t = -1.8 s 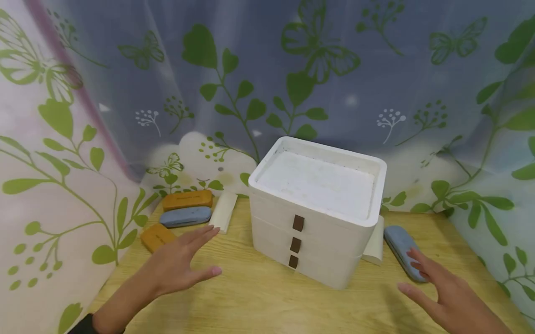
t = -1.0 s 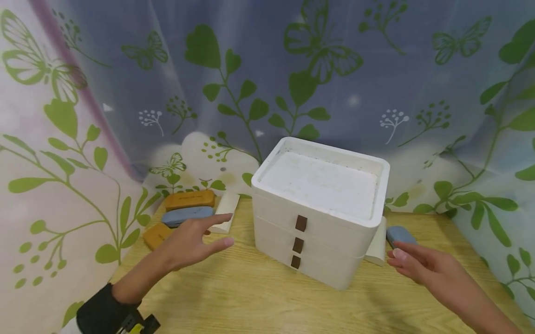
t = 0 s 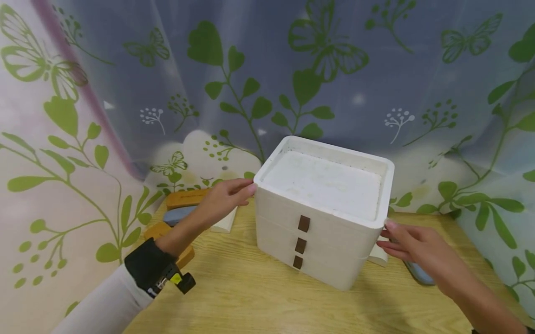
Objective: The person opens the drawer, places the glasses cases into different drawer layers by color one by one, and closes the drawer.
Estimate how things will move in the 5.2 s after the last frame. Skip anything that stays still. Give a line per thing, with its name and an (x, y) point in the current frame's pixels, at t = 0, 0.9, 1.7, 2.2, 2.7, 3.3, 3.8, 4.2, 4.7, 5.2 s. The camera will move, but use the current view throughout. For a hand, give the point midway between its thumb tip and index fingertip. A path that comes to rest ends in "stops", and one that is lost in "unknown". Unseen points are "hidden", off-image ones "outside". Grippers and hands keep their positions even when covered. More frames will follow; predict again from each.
white three-drawer storage box: (318, 204) (318, 204) (317, 202) (315, 201) (314, 199) (313, 197) stops
white drawer with brown pull tab: (310, 221) (310, 220) (311, 220) (311, 218) (311, 216) (311, 213) stops
right hand: (379, 223) (373, 219) (370, 213) (369, 208) (367, 202) (366, 197) (364, 193) (363, 190) stops

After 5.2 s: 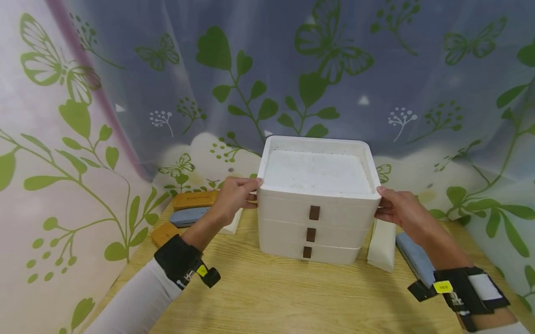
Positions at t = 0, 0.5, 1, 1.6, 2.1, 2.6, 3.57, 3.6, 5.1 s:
right hand: (367, 190) (367, 188) (367, 187) (371, 192) (368, 210) (349, 211) (317, 216) (316, 216) (310, 217)

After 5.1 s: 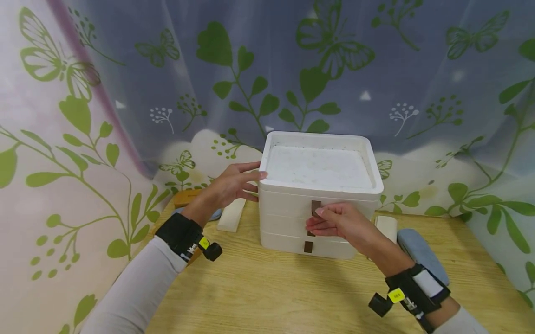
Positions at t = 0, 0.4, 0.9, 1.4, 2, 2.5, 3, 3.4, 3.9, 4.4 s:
white drawer with brown pull tab: (318, 205) (318, 207) (318, 209) (319, 211) (320, 214) (319, 216) (319, 219) (319, 221) (319, 223) (320, 225)
right hand: (311, 214) (312, 217) (313, 221) (312, 225) (313, 231) (313, 236) (315, 243) (315, 249) (315, 253) (316, 258)

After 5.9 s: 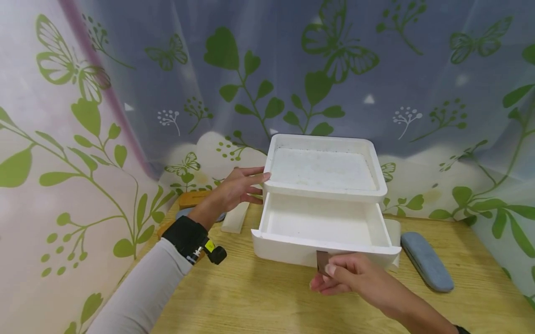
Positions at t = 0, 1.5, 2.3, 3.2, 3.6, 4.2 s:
right hand: (324, 272) (320, 279) (328, 287) (374, 236) (397, 214) (413, 222)

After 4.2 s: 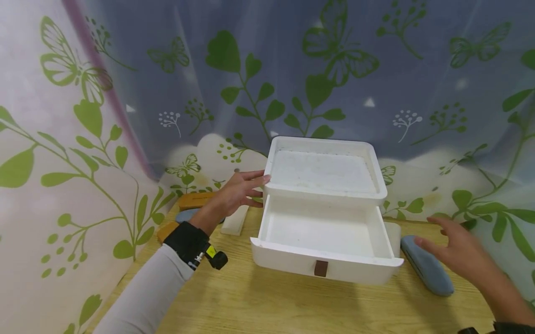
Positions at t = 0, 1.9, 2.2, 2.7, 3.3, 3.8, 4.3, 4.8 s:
blue glasses case: (426, 265) (425, 264) (425, 264) (426, 265) (430, 254) (435, 239) (436, 227) (436, 218)
right hand: (413, 224) (415, 258) (416, 259) (419, 258) (425, 245) (428, 230) (430, 219) (431, 211)

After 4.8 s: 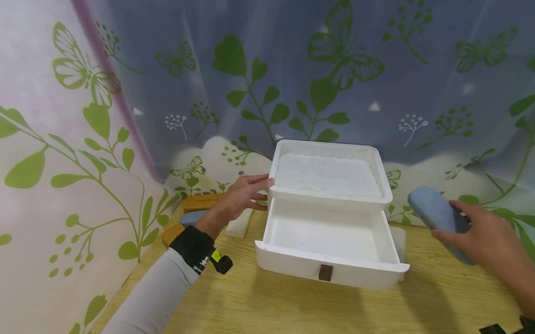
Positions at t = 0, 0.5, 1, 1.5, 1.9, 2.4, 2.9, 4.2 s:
blue glasses case: (443, 223) (437, 209) (410, 211) (375, 214) (360, 218) (341, 223) (328, 227) (326, 228)
right hand: (437, 215) (428, 202) (399, 205) (365, 209) (348, 213) (331, 219) (320, 224) (316, 222)

